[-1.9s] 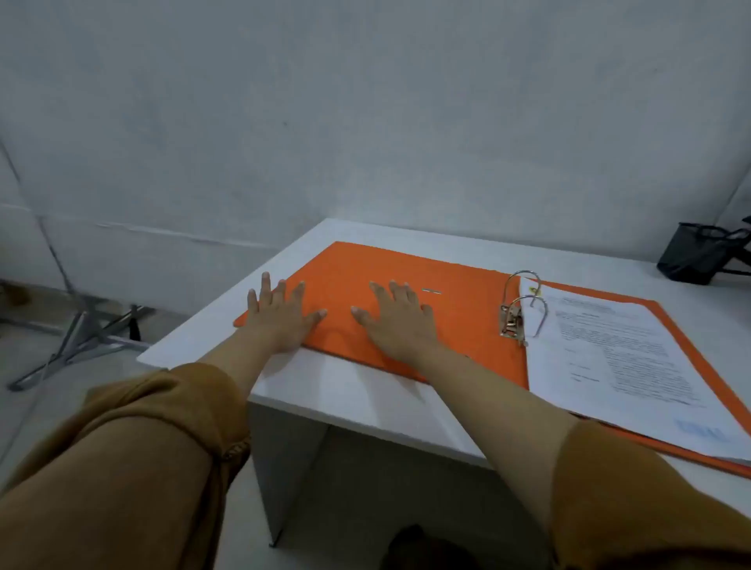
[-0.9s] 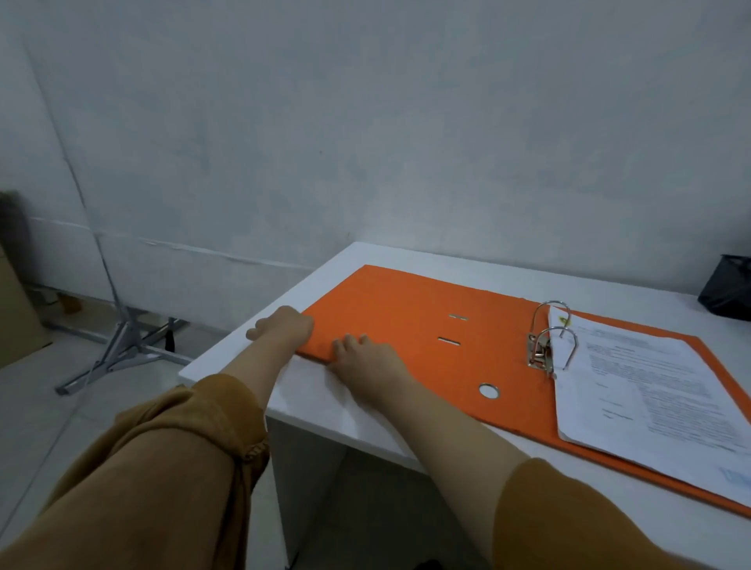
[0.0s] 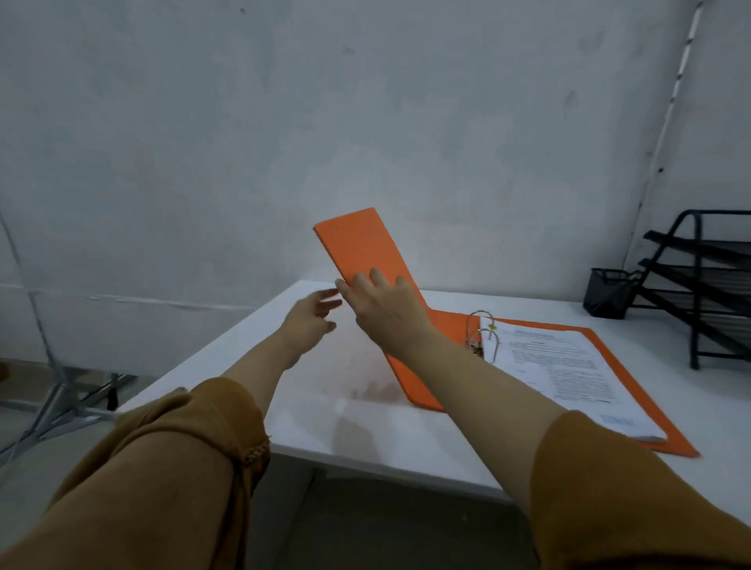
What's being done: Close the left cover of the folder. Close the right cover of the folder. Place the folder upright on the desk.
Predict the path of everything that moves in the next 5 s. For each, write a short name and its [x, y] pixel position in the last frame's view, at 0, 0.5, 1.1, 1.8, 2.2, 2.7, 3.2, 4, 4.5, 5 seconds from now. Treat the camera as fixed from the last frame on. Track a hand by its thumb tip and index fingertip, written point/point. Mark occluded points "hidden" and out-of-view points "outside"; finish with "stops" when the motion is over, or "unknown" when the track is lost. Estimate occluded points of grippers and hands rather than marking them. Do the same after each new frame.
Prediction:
orange lever arch folder: [481, 353] [485, 359] [558, 334] [568, 360] [560, 362] [560, 361] [552, 355] [526, 349] [523, 346] [523, 340]
left hand: [332, 325]/[336, 290] [455, 322]/[433, 298] [528, 360]/[516, 325] [551, 388]/[540, 352] [557, 395]/[548, 363] [522, 361]/[526, 361] [466, 333]/[488, 336] [456, 324]/[492, 322] [491, 321]/[479, 319] [476, 315]/[472, 306]
right hand: [375, 317]/[356, 293] [452, 297]/[457, 286] [569, 347]/[577, 341] [588, 396]/[576, 357] [592, 411]/[578, 370] [560, 394]/[565, 372] [481, 366]/[497, 341] [518, 382]/[502, 341] [519, 327]/[531, 338] [523, 330]/[539, 345]

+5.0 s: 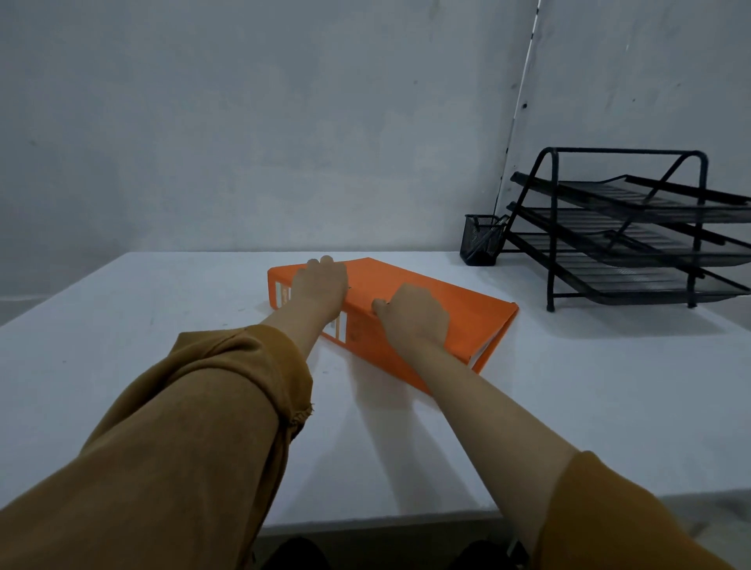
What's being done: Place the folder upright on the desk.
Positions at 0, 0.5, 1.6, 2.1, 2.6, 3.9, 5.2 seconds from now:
orange lever arch folder: [385, 308] [375, 308] [365, 316] [366, 301] [350, 234] [412, 226] [134, 223]
left hand: [333, 282]/[329, 271] [333, 286]/[332, 276] [264, 304]/[235, 312] [246, 263]/[239, 273] [328, 58]/[316, 56] [397, 242]/[382, 214] [92, 244]/[93, 215]
right hand: [383, 297]/[398, 315] [394, 296]/[414, 318] [386, 301]/[395, 299] [361, 322]/[379, 280] [347, 237]/[368, 229] [410, 261]/[417, 243] [127, 260]/[165, 233]

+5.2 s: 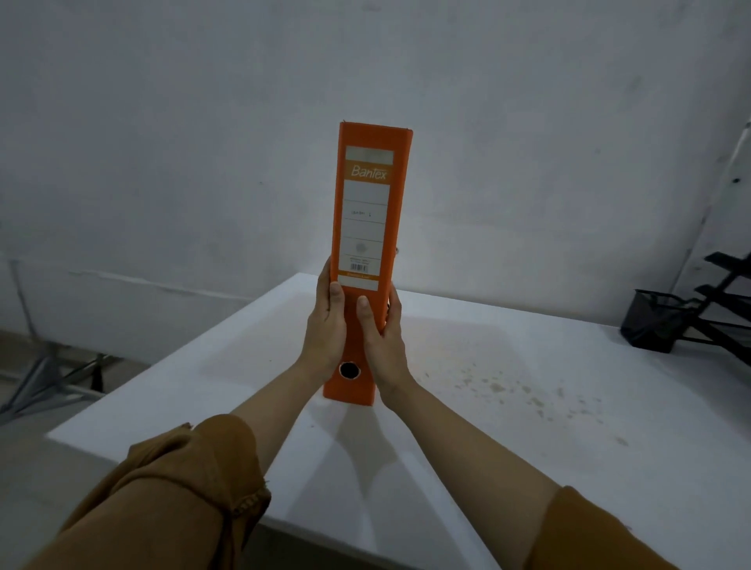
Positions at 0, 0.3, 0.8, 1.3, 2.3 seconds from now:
orange lever arch folder: [365, 264] [300, 251] [267, 242] [270, 235] [282, 217]
left hand: [339, 278]/[337, 253] [274, 269]/[272, 246] [237, 272]/[235, 254] [251, 308]/[243, 290] [257, 285]/[252, 273]
right hand: [357, 294]/[378, 273] [286, 280]/[319, 265] [258, 292]/[288, 275] [261, 319]/[287, 298] [276, 296]/[295, 280]

